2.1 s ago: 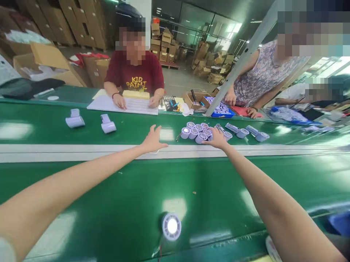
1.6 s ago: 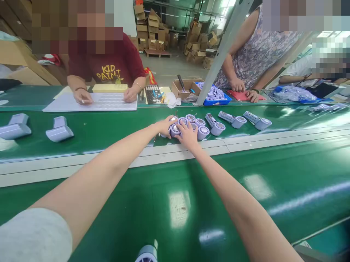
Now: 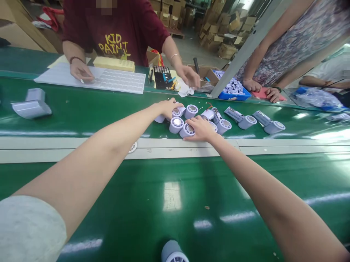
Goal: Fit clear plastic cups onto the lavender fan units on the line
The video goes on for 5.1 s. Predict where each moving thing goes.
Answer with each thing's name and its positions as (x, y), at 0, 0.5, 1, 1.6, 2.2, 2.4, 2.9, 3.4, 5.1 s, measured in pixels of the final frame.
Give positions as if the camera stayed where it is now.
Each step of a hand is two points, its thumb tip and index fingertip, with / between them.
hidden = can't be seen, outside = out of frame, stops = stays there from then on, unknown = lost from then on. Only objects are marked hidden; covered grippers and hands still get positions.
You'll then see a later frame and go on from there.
bunch of lavender fan units: (170, 113) (159, 113) (148, 111) hidden hidden hidden hidden hidden hidden
pair of lavender fan units: (183, 128) (177, 130) (168, 131) outside hidden hidden hidden hidden hidden
left hand: (172, 123)/(184, 106) (165, 118)/(167, 105) (155, 103)/(154, 108) unknown
right hand: (184, 140)/(185, 125) (170, 138)/(173, 123) (157, 137)/(162, 123) outside unknown

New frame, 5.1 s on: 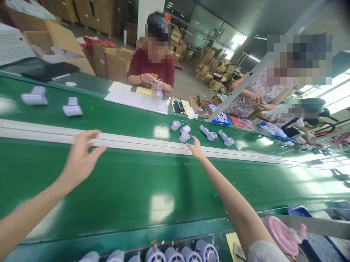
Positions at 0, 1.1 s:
left hand: (120, 139)/(117, 130) (176, 135)/(176, 129)
right hand: (186, 142)/(190, 136) (181, 133)/(181, 126)

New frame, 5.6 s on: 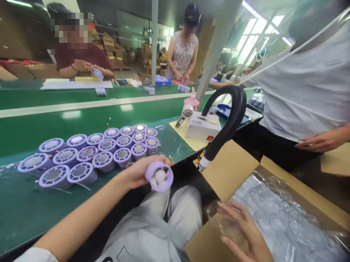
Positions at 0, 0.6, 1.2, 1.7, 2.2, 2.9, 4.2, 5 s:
lavender fan unit: (160, 177) (169, 216) (178, 210) (178, 210) (182, 216) (182, 218) (197, 184) (191, 205)
clear plastic cup: hidden (187, 204) (189, 213) (188, 214) (187, 217) (186, 220) (199, 186) (193, 206)
left hand: (164, 153)/(167, 163) (180, 210)/(179, 216) (180, 230)/(185, 198) (178, 231)/(183, 197) (177, 245)/(188, 201) (172, 247)/(188, 204) (188, 198)/(195, 176) (182, 224)/(191, 190)

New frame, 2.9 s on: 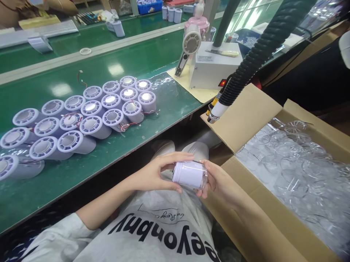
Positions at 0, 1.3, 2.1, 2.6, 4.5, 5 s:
lavender fan unit: (188, 174) (199, 140) (197, 163) (199, 162) (103, 54) (117, 57)
clear plastic cup: (193, 175) (203, 142) (199, 163) (201, 163) (103, 56) (118, 59)
left hand: (181, 194)/(195, 159) (194, 153)/(202, 130) (189, 177)/(197, 145) (187, 179)/(196, 146) (118, 30)/(120, 40) (137, 122)/(136, 107)
right hand: (203, 160)/(194, 171) (207, 136)/(196, 146) (202, 177)/(200, 154) (209, 179)/(205, 144) unknown

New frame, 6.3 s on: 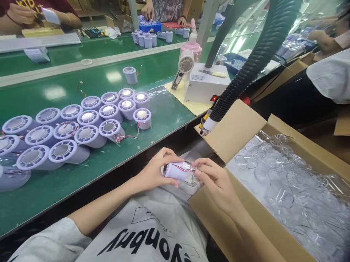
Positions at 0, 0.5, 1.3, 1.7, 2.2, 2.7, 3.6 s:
lavender fan unit: (177, 172) (179, 175) (199, 145) (197, 142) (193, 175) (192, 180) (190, 174)
clear plastic cup: (191, 175) (188, 177) (207, 148) (205, 143) (206, 176) (201, 182) (197, 175)
left hand: (181, 190)/(185, 162) (180, 189)/(185, 161) (198, 148)/(198, 137) (192, 150)/(193, 134) (183, 193)/(195, 161) (182, 199)/(195, 165) (183, 188)/(189, 162)
right hand: (196, 170)/(194, 183) (189, 190)/(188, 174) (205, 156)/(205, 148) (200, 154)/(201, 144) (201, 185)/(198, 168) (207, 172)/(197, 174) (195, 196)/(200, 166)

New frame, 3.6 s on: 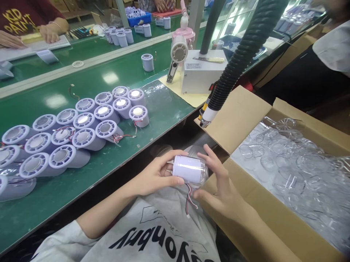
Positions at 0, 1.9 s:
lavender fan unit: (188, 170) (90, 63)
clear plastic cup: (194, 171) (92, 66)
lavender fan unit: (139, 116) (160, 135)
left hand: (185, 183)/(189, 156) (163, 122)/(163, 127)
right hand: (199, 190)/(201, 160) (218, 177)/(211, 156)

